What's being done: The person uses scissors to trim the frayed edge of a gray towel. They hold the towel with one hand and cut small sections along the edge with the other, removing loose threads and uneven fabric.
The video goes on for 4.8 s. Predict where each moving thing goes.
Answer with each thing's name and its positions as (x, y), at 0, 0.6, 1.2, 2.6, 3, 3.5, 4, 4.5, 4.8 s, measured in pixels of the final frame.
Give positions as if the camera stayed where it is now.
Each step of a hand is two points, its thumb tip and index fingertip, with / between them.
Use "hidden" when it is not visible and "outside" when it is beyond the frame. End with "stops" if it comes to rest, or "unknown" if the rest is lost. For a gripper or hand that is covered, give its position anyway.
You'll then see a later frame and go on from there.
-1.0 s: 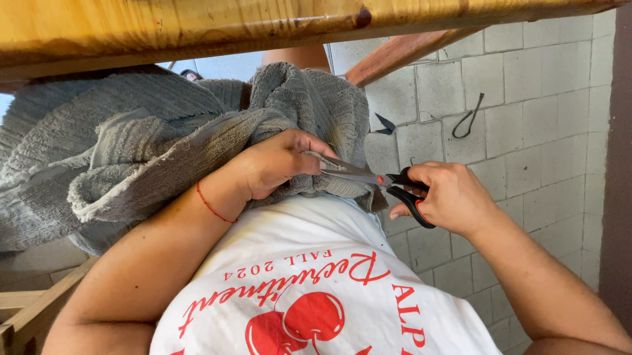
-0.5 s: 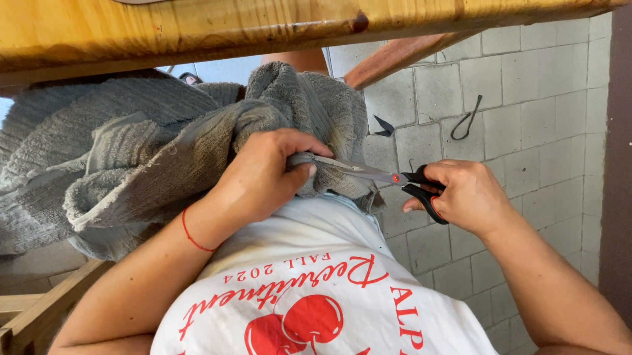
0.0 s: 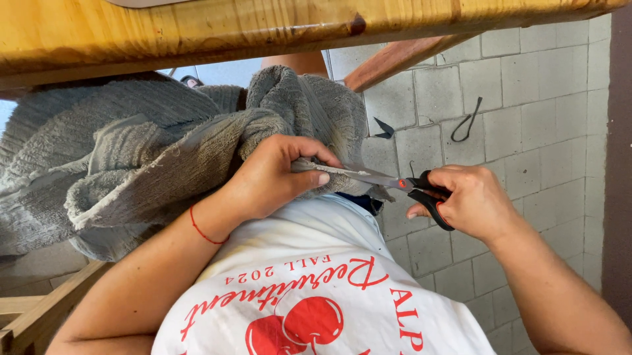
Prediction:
black and red scissors: (408, 185) (395, 186) (389, 185) (391, 182) (386, 182) (384, 179) (381, 174) (400, 179) (402, 179)
left hand: (331, 181)/(342, 168) (337, 179)/(341, 171) (339, 180)/(340, 173) (329, 178)/(335, 176) (332, 175)/(336, 173) (332, 175)/(337, 171) (333, 178)/(335, 173) (291, 172)/(295, 167) (329, 175)/(335, 162)
right hand: (409, 210)/(432, 197) (393, 214)/(414, 203) (388, 217)/(410, 203) (390, 210)/(412, 198) (384, 214)/(405, 198) (385, 206)/(406, 192) (383, 200)/(406, 185) (397, 208)/(436, 191) (398, 209)/(432, 193)

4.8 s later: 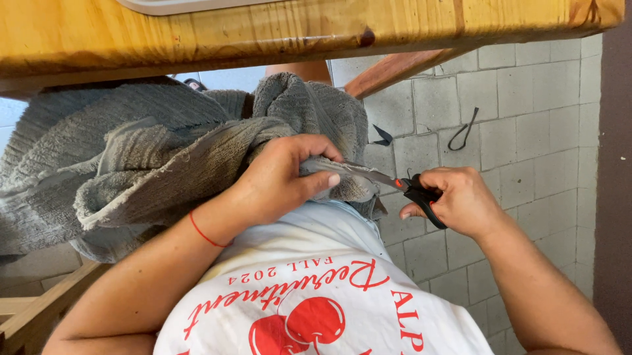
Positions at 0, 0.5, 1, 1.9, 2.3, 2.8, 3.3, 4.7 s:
black and red scissors: (405, 185) (398, 183) (392, 178) (407, 179) (408, 183) (399, 183) (394, 180) (396, 178)
left hand: (337, 180)/(342, 168) (335, 173)/(340, 170) (333, 174)/(338, 173) (312, 168)/(303, 160) (341, 177)/(342, 166) (335, 170)/(342, 172) (333, 173)/(342, 172) (336, 169)/(334, 173)
right hand: (400, 216)/(434, 201) (398, 210)/(419, 197) (394, 202)/(419, 190) (403, 209)/(438, 193) (403, 212)/(436, 200) (397, 213)/(419, 201) (396, 211)/(417, 193) (396, 209)/(427, 192)

